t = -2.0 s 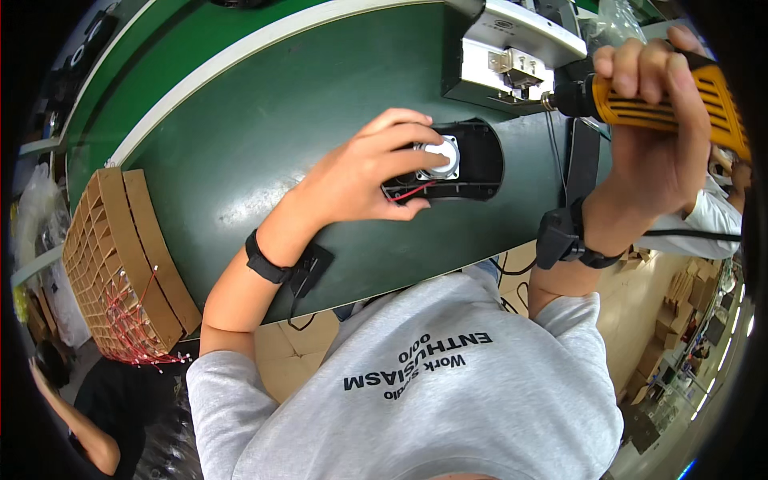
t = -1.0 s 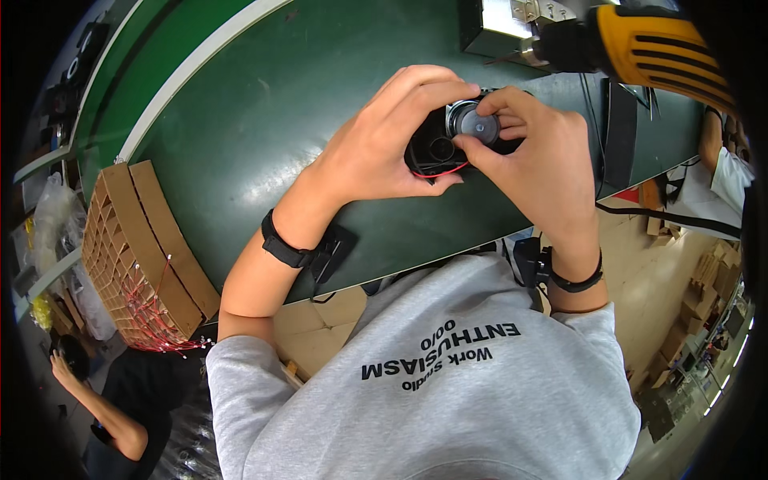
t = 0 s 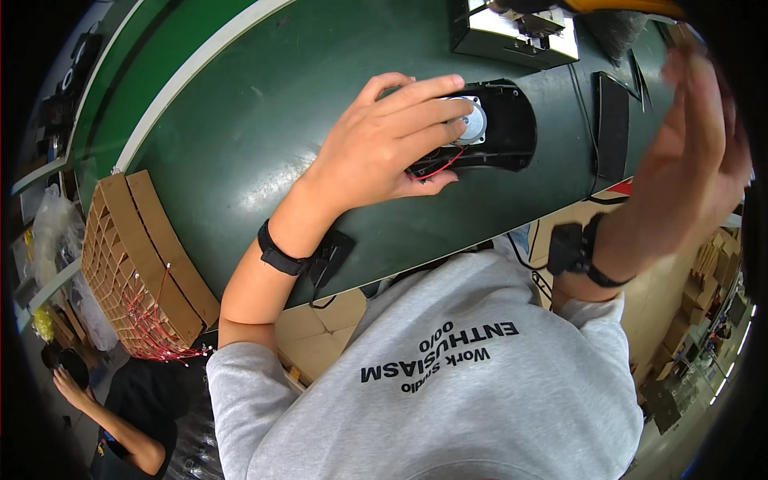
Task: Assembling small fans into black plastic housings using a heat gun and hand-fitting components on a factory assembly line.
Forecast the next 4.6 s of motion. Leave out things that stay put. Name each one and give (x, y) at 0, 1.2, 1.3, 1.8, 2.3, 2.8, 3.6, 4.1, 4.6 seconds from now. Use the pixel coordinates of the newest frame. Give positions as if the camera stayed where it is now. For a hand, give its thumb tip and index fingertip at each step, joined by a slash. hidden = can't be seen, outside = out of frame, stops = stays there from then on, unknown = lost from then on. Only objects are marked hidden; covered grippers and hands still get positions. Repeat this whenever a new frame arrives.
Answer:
yellow electric screwdriver: (612, 5) (679, 46) (668, 28) (672, 53) (616, 96) (601, 79) (604, 91) (587, 65) (598, 60)
left hand: (445, 171)/(469, 131) (443, 175)/(470, 146) (441, 174)/(468, 142) (443, 173)/(469, 141) (454, 166)/(466, 149) (455, 170)/(466, 153) (449, 170)/(465, 151) (454, 175)/(467, 154) (448, 177)/(470, 148)

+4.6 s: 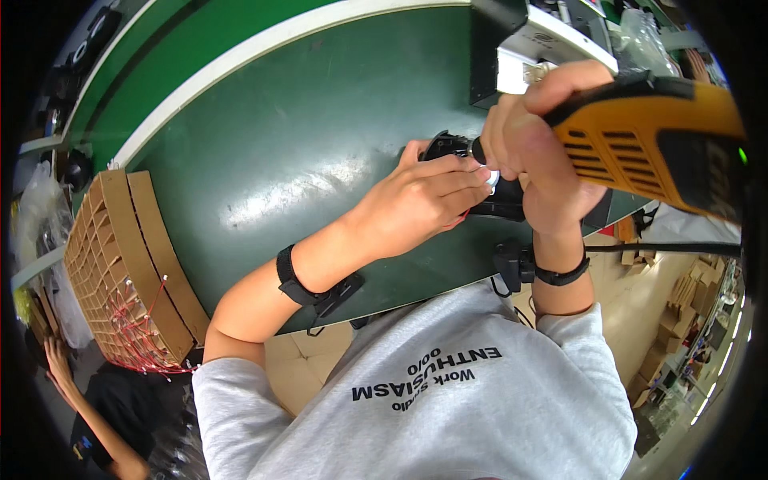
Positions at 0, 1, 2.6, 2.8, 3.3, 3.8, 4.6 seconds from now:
yellow electric screwdriver: (606, 138) (657, 107) (628, 212) (635, 214) (641, 219) (625, 210) (625, 208)
right hand: (518, 112)/(535, 82) (653, 67)/(657, 58) (639, 232)/(636, 167) (650, 223)/(647, 163) (657, 227)/(656, 175) (641, 223)/(642, 162) (644, 224)/(639, 169)

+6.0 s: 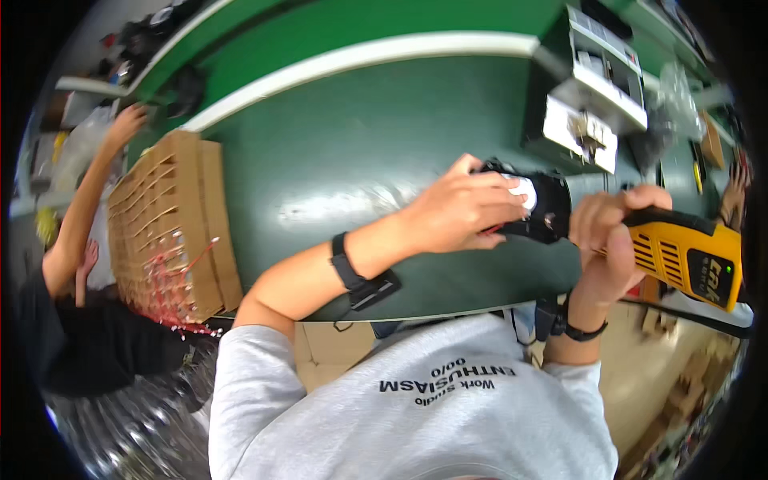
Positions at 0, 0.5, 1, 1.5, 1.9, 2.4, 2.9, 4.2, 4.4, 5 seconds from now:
yellow electric screwdriver: (654, 244) (672, 148) (696, 164) stops
black plastic housing: (521, 202) (523, 202) (514, 196) (518, 199) (516, 196) (516, 198) (514, 197) (429, 112) (438, 109) (436, 119)
round silver speaker with red wire: (517, 194) (519, 196) (512, 187) (516, 191) (515, 185) (515, 189) (514, 189) (428, 105) (437, 103) (435, 115)
left hand: (497, 239)/(520, 215) (497, 238)/(522, 217) (490, 227)/(515, 204) (491, 228)/(517, 205) (490, 224)/(516, 201) (489, 229)/(516, 207) (488, 225)/(513, 205) (378, 79)/(420, 71) (401, 108)/(417, 74) (421, 144)/(422, 76)
right hand: (625, 237)/(638, 191) (597, 168)/(614, 134) outside outside outside outside outside/(474, 465) (454, 115)/(450, 93) (459, 115)/(460, 90) (457, 121)/(454, 108)

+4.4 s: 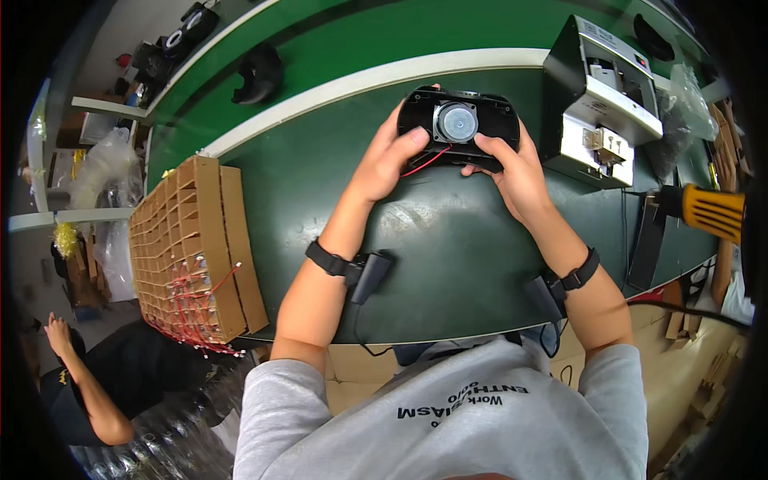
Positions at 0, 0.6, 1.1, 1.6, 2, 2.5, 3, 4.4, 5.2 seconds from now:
black plastic housing: (458, 128) (457, 138) (458, 138) (456, 139) (453, 140) (456, 143) (442, 139) (429, 131) (421, 131)
round silver speaker with red wire: (457, 122) (456, 134) (458, 134) (455, 135) (453, 136) (456, 139) (441, 135) (432, 129) (423, 128)
left hand: (423, 128)/(436, 94) (443, 164)/(442, 96) (444, 176)/(449, 103) (449, 178)/(447, 100) unknown
right hand: (479, 133)/(479, 108) (478, 140)/(474, 127) (480, 142)/(474, 129) (478, 141)/(472, 124) (475, 142)/(470, 122) (479, 144)/(472, 125) (462, 140)/(462, 118) (456, 136)/(455, 111) (448, 126)/(445, 111)

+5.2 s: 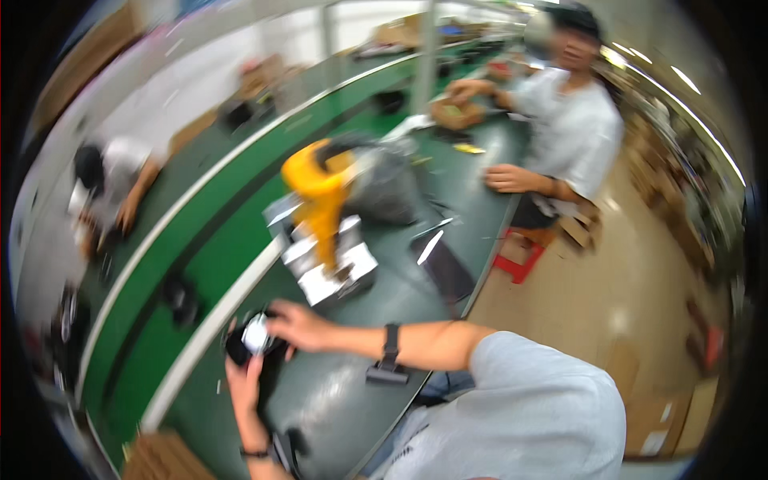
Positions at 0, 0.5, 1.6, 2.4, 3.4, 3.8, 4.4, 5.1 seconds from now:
black plastic housing: (256, 337) (253, 314) (234, 316) (235, 313) (232, 327) (242, 337) (243, 331) (239, 321)
round silver speaker with red wire: (256, 335) (251, 311) (232, 311) (232, 310) (230, 323) (239, 333) (243, 328) (240, 317)
left hand: (261, 355)/(234, 324) (247, 325)/(232, 305) (225, 326)/(222, 309) (215, 322)/(220, 307) (210, 344)/(218, 321) (220, 356)/(221, 328) (214, 347)/(222, 324) (210, 339)/(210, 325)
right hand: (265, 325)/(262, 314) (262, 398)/(246, 403) (283, 323)/(291, 315) (284, 323)/(295, 319) (283, 335)/(293, 330) (261, 358)/(248, 295) (253, 351)/(240, 295) (249, 344)/(240, 287)

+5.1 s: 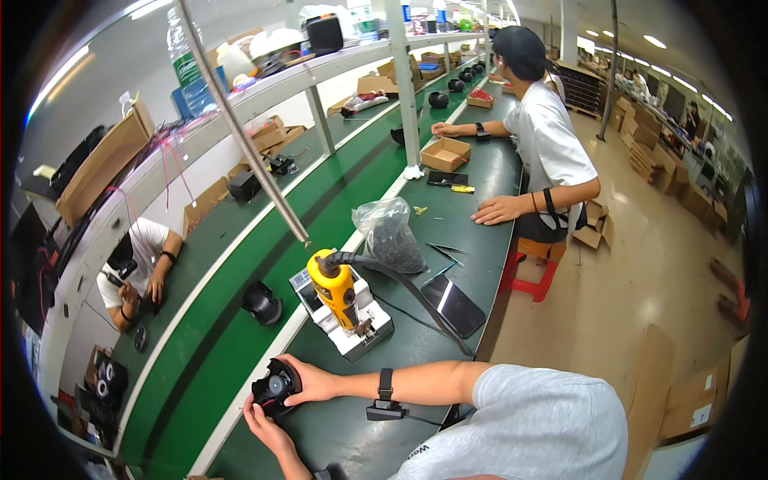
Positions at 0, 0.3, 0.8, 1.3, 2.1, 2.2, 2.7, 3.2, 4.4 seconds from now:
black plastic housing: (276, 388) (277, 373) (276, 373) (281, 369) (281, 367) (283, 367) (290, 360) (272, 354) (256, 316)
round silver speaker with red wire: (276, 384) (278, 369) (276, 371) (282, 365) (281, 364) (283, 365) (288, 358) (270, 353) hidden
left hand: (252, 406)/(250, 395) (258, 400)/(255, 397) (277, 408)/(265, 402) (312, 413)/(300, 402) (280, 412)/(264, 404) (279, 411)/(267, 404) (274, 403)/(259, 400) (280, 398)/(275, 396) (285, 388)/(284, 389)
right hand: (288, 405)/(272, 359) (284, 391)/(278, 346) (283, 392)/(277, 346) (288, 379)/(287, 346) (288, 377)/(288, 342) (289, 378)/(288, 343) (298, 369)/(293, 338) (276, 360)/(271, 335) (262, 325)/(273, 293)

